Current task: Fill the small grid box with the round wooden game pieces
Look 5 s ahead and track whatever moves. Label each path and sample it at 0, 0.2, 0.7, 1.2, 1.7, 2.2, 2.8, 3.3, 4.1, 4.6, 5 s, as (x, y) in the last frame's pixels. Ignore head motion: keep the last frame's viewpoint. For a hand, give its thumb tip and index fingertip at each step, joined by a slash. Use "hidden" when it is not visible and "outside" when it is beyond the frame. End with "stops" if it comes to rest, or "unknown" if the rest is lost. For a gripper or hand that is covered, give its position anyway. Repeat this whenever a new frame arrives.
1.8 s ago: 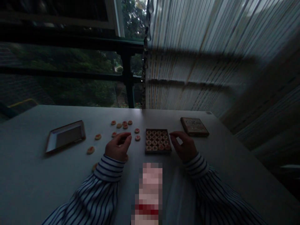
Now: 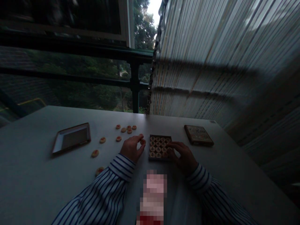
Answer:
round wooden game piece with red character: (143, 142) (144, 142) (150, 145) (152, 147) (153, 148) (152, 147) (154, 147) (157, 149) (158, 151) stops
left hand: (143, 143)/(144, 136) (144, 144)/(145, 138) (151, 149)/(150, 141) (152, 153)/(153, 144) (154, 150)/(153, 147) (153, 147)/(153, 145) (153, 147)/(153, 146) (150, 150)/(152, 144) (150, 151)/(151, 146) stops
right hand: (170, 150)/(167, 146) (170, 150)/(167, 145) (163, 145)/(161, 144) (154, 148)/(153, 149) (155, 149)/(154, 149) (156, 151)/(153, 148) (156, 153)/(155, 149) (158, 153)/(157, 150) (158, 154)/(160, 154) (158, 155)/(162, 155) (159, 155)/(159, 153)

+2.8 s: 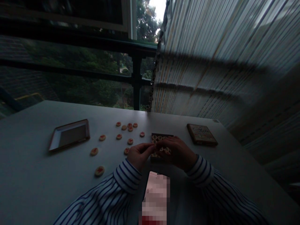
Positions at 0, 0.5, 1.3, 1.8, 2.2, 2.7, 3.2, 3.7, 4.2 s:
right hand: (158, 153)/(157, 148) (161, 153)/(160, 149) (160, 154)/(162, 153) stops

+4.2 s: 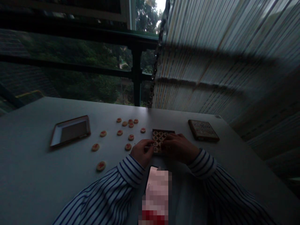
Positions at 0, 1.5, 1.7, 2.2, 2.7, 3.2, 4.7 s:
round wooden game piece with red character: (128, 147) (128, 147) (128, 147) (128, 147) (129, 146) (128, 142) (154, 138)
left hand: (153, 147)/(155, 143) (129, 138)/(130, 132) (129, 144)/(131, 137) (129, 146)/(131, 139) (129, 146)/(132, 141) (129, 144)/(133, 137) (154, 141)/(153, 131)
right hand: (164, 151)/(163, 149) (164, 138)/(162, 135) (161, 137)/(159, 135) (159, 141)/(156, 139) (158, 141)/(156, 140) (159, 142)/(157, 139) (166, 137)/(164, 135)

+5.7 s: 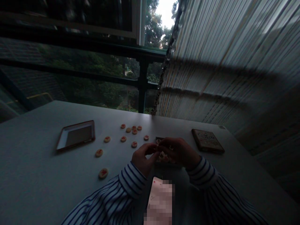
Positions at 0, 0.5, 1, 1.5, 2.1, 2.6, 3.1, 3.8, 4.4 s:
round wooden game piece with red character: (158, 148) (157, 147) (157, 147) (157, 148) (159, 149) (159, 152) (159, 153) stops
left hand: (159, 152)/(158, 146) (159, 149)/(157, 146) (157, 147)/(156, 145) (157, 147)/(156, 146) (154, 150)/(156, 146) (154, 155)/(156, 147) (154, 156)/(157, 149) stops
right hand: (160, 148)/(158, 148) (161, 149)/(158, 148) (160, 151)/(156, 148) (159, 154)/(157, 148) (160, 152)/(159, 151) (160, 157)/(160, 154) (159, 156)/(161, 156) (160, 158)/(161, 156) (161, 159)/(161, 160)

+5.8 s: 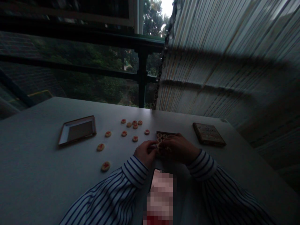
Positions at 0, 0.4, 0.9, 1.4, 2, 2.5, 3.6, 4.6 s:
round wooden game piece with red character: (135, 139) (135, 139) (135, 139) (135, 139) (135, 139) (135, 139) (135, 137) (145, 136)
left hand: (156, 150)/(158, 143) (155, 149)/(157, 142) (157, 148)/(159, 144) (153, 140)/(152, 137) (137, 126)/(135, 124) (135, 137)/(137, 131) (137, 137)/(138, 131) (146, 139)/(145, 130)
right hand: (161, 152)/(162, 150) (169, 141)/(169, 142) (174, 135)/(172, 136) (177, 132)/(175, 134) (175, 133)/(173, 135) (160, 132)/(158, 133) (161, 135)/(159, 135) (160, 136)/(158, 136)

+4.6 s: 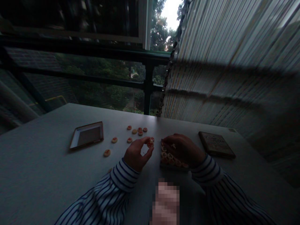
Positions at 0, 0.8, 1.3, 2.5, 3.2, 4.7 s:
round wooden game piece with red character: (150, 144) (157, 149) (158, 149) (158, 150) (158, 149) (165, 154)
left hand: (151, 147)/(150, 138) (158, 153)/(157, 145) (158, 153)/(155, 143) (158, 149)/(154, 145) (157, 148)/(154, 145) (159, 163)/(162, 152)
right hand: (165, 145)/(163, 145) (159, 149)/(157, 150) (159, 150)/(157, 150) (160, 151)/(157, 150) (159, 154)/(158, 150) (167, 154)/(166, 154)

